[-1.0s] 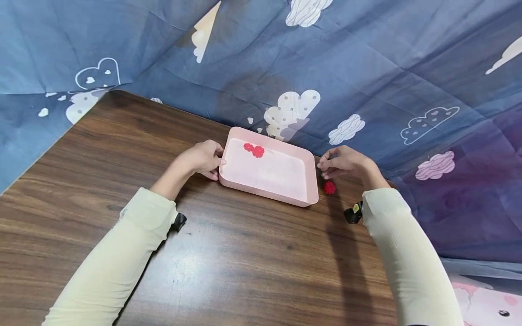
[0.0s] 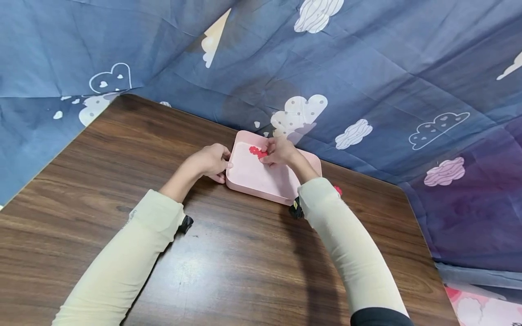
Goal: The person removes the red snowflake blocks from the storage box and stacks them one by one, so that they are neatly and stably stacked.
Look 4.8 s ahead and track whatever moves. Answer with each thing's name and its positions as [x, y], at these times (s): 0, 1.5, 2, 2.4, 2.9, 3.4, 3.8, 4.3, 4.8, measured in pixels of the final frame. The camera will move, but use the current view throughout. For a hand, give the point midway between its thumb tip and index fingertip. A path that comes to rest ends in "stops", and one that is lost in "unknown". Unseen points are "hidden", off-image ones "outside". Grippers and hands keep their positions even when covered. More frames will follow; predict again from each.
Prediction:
red snowflake block: [263, 156] [305, 159] [330, 168] [340, 184] [338, 191] stops
red snowflake block: [265, 153] [265, 153] [265, 153] [265, 153] [265, 153] [265, 153] [265, 153] [267, 162] [269, 163]
right hand: [271, 158] [314, 157] [341, 166] [352, 182] [350, 187] [346, 181] [304, 158] [277, 162] [280, 163]

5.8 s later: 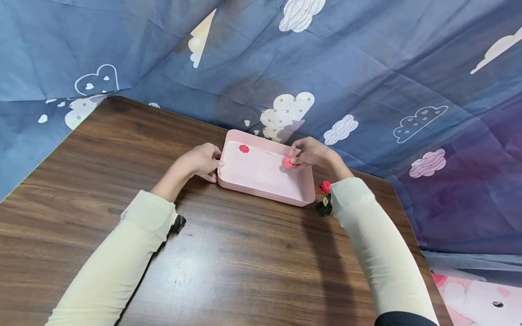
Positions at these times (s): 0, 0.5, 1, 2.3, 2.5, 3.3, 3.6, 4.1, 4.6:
red snowflake block: [290, 162] [315, 167] [328, 179] [326, 185] stops
red snowflake block: [244, 149] [244, 149] [244, 149] [244, 149] [244, 149] [244, 159] [248, 160] [257, 157] [279, 158]
right hand: [299, 161] [325, 166] [339, 178] [312, 162] [295, 157] [254, 157] [255, 161] [266, 157] [288, 157]

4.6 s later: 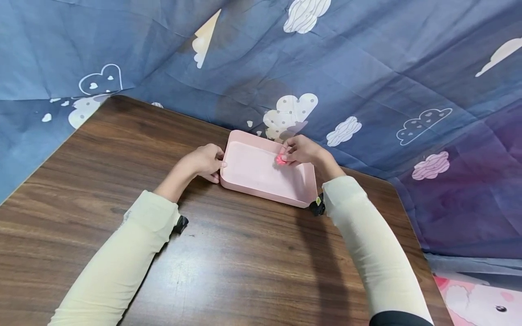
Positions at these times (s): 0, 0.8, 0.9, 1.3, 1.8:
red snowflake block: [281, 159] [320, 168] [325, 170] [330, 182] [329, 185]
right hand: [291, 158] [329, 166] [333, 169] [340, 180] [340, 182]

